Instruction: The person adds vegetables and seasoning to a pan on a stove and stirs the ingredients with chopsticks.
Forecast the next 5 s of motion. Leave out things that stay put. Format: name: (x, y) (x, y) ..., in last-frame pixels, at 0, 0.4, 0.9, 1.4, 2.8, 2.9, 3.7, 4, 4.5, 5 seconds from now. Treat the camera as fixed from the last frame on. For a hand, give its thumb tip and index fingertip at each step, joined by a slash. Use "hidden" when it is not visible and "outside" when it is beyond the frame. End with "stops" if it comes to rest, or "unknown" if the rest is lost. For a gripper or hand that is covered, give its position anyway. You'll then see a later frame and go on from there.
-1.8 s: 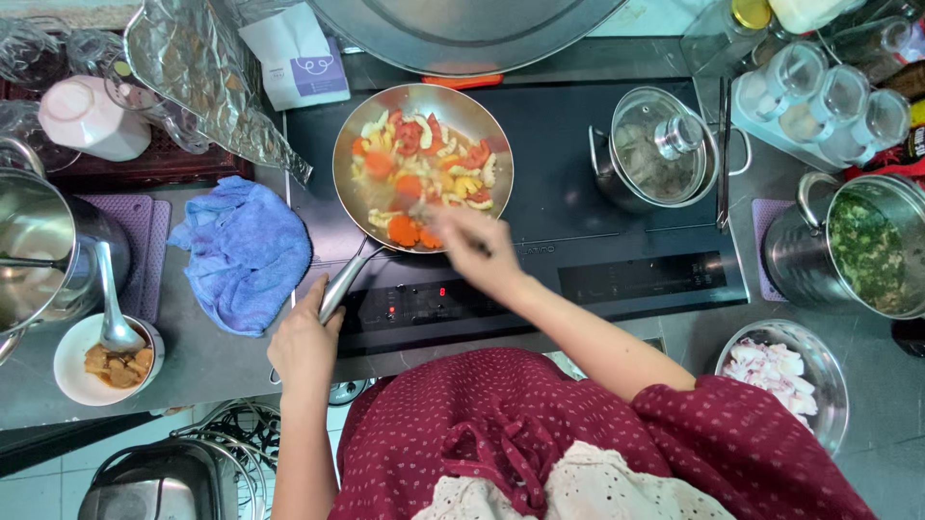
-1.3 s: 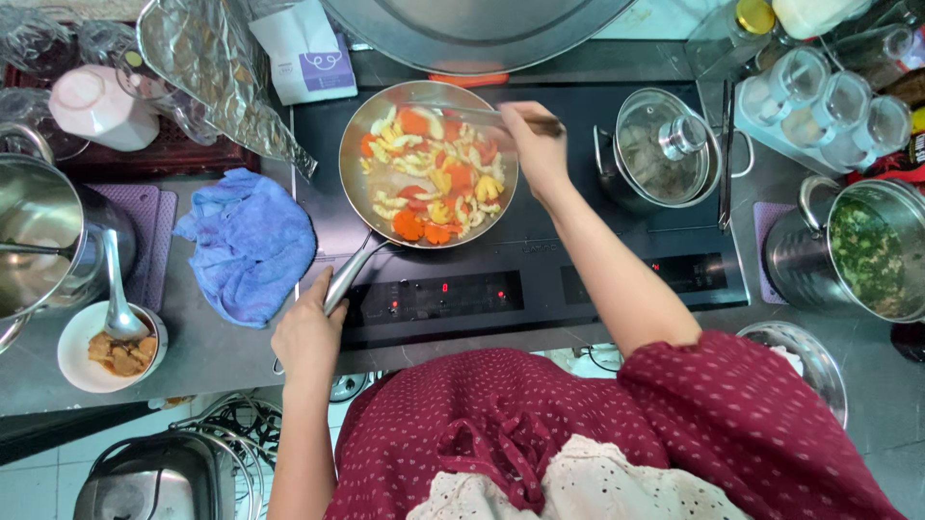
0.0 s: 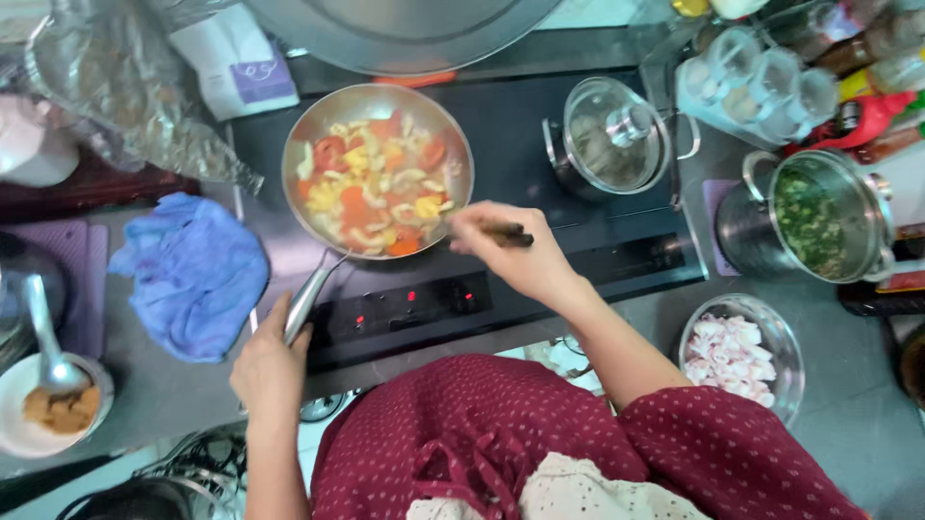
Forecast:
pair of dark wooden chopsticks: (474, 225) (460, 177) (428, 217) (490, 187) (486, 161) (498, 177) (465, 164) (431, 196) (397, 184) (441, 159)
right hand: (466, 225)/(458, 219) (459, 186)/(455, 174) (427, 223)/(421, 211) (489, 188)/(481, 180) (485, 155)/(477, 153) (494, 151)/(491, 164) (461, 167)/(452, 158) (429, 200)/(421, 186) (395, 184)/(385, 177) (444, 154)/(446, 149)

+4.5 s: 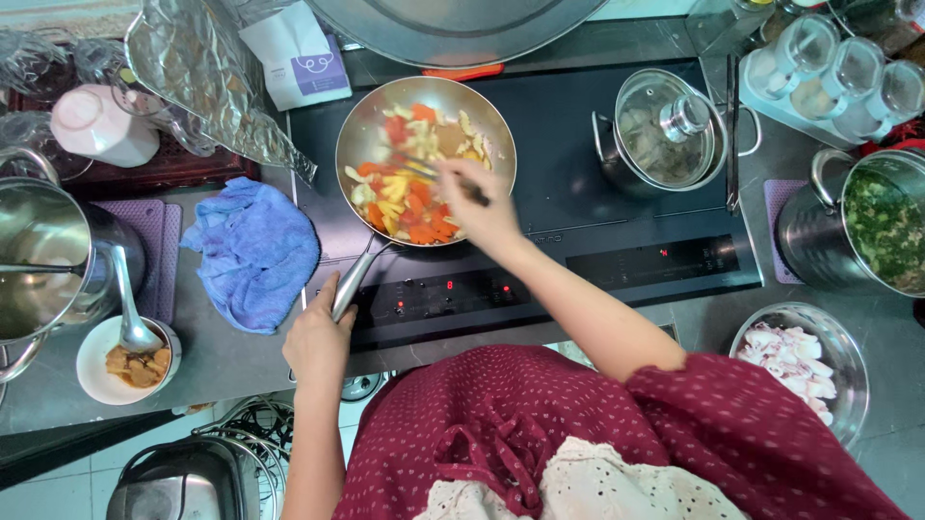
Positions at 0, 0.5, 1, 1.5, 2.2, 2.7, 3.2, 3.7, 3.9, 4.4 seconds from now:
pair of dark wooden chopsticks: (439, 176) (483, 153) (451, 180) (461, 179) (481, 143) (483, 143) (510, 155) (495, 171) (492, 164) (475, 166)
right hand: (438, 176)/(428, 170) (486, 147)/(488, 143) (447, 189)/(450, 180) (459, 181)/(460, 179) (500, 125)/(505, 138) (503, 126)/(504, 138) (537, 137)/(539, 149) (502, 163)/(501, 169) (502, 154)/(501, 164) (483, 161)/(482, 168)

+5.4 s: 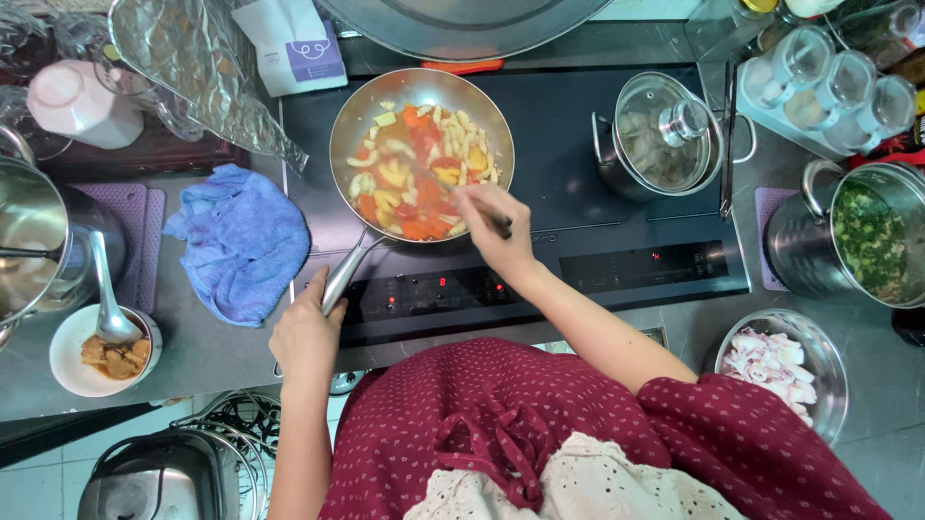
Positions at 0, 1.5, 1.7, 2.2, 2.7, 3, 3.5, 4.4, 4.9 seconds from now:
pair of dark wooden chopsticks: (455, 194) (414, 224) (426, 222) (500, 208) (521, 189) (501, 180) (507, 187) (493, 148) (415, 200)
right hand: (456, 200)/(453, 194) (419, 221)/(416, 220) (427, 218)/(424, 213) (501, 198)/(499, 199) (517, 186)/(518, 187) (492, 185)/(492, 178) (502, 176)/(497, 167) (498, 147)/(496, 139) (423, 212)/(414, 197)

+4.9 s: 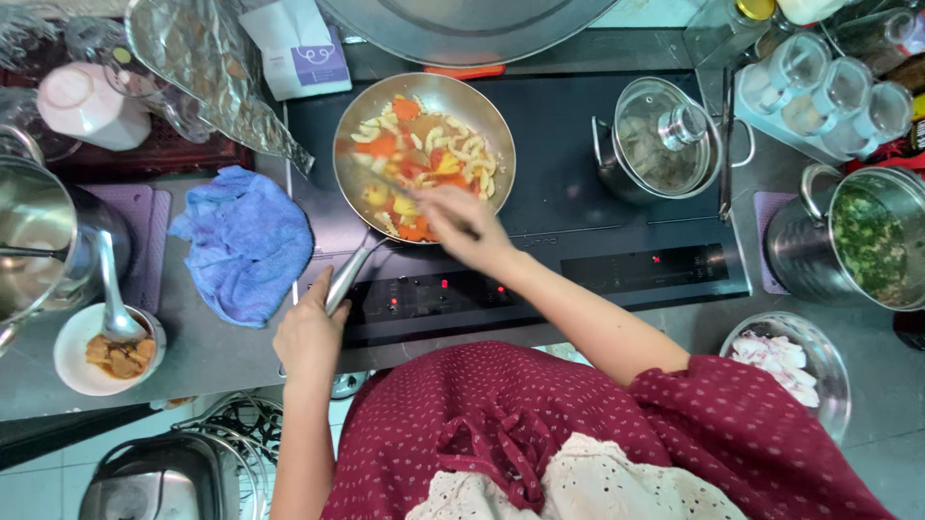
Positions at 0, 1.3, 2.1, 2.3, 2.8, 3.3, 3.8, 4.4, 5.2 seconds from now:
pair of dark wooden chopsticks: (416, 198) (551, 175) (491, 201) (540, 171) (500, 209) (490, 190) (470, 205) (544, 179) (448, 230)
right hand: (425, 209)/(415, 195) (534, 171)/(532, 157) (491, 207)/(482, 192) (536, 168)/(531, 167) (501, 194)/(489, 197) (492, 195)/(485, 187) (470, 216)/(466, 199) (541, 172)/(536, 162) (440, 233)/(431, 229)

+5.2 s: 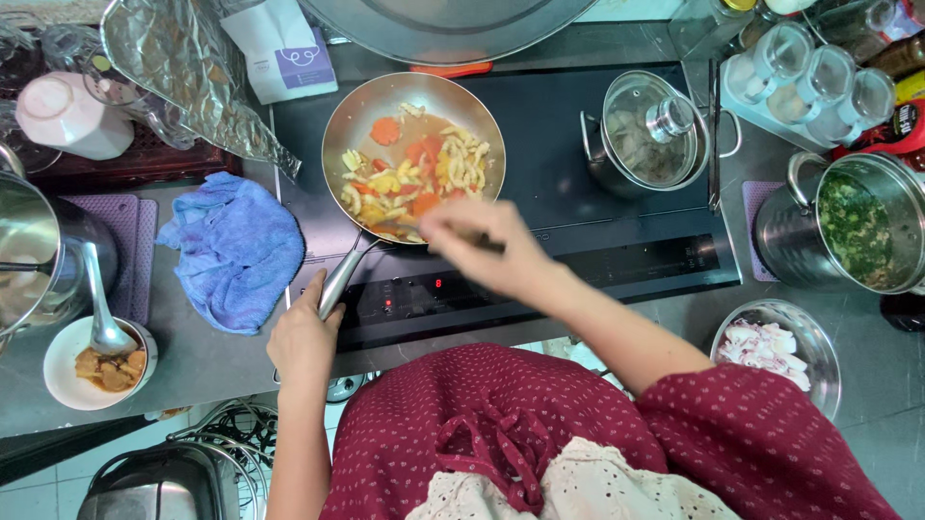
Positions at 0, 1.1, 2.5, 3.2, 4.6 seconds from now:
pair of dark wooden chopsticks: (441, 231) (469, 216) (468, 145) (536, 205) (510, 206)
right hand: (432, 234)/(423, 230) (467, 231)/(457, 216) (470, 141)/(465, 133) (526, 184)/(518, 179) (505, 197)/(496, 193)

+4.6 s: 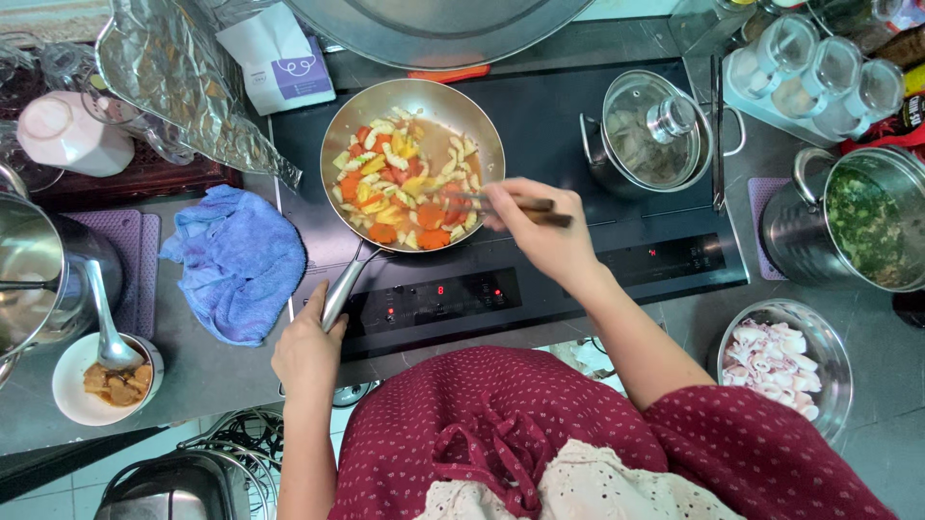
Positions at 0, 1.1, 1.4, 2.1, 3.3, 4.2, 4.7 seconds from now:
pair of dark wooden chopsticks: (503, 207) (488, 222) (527, 169) (470, 223) (501, 196) (486, 189) (477, 186)
right hand: (497, 197)/(488, 194) (477, 220)/(474, 217) (521, 157)/(520, 160) (463, 222)/(462, 222) (504, 198)/(498, 191) (482, 200)/(476, 188) (468, 188)/(465, 181)

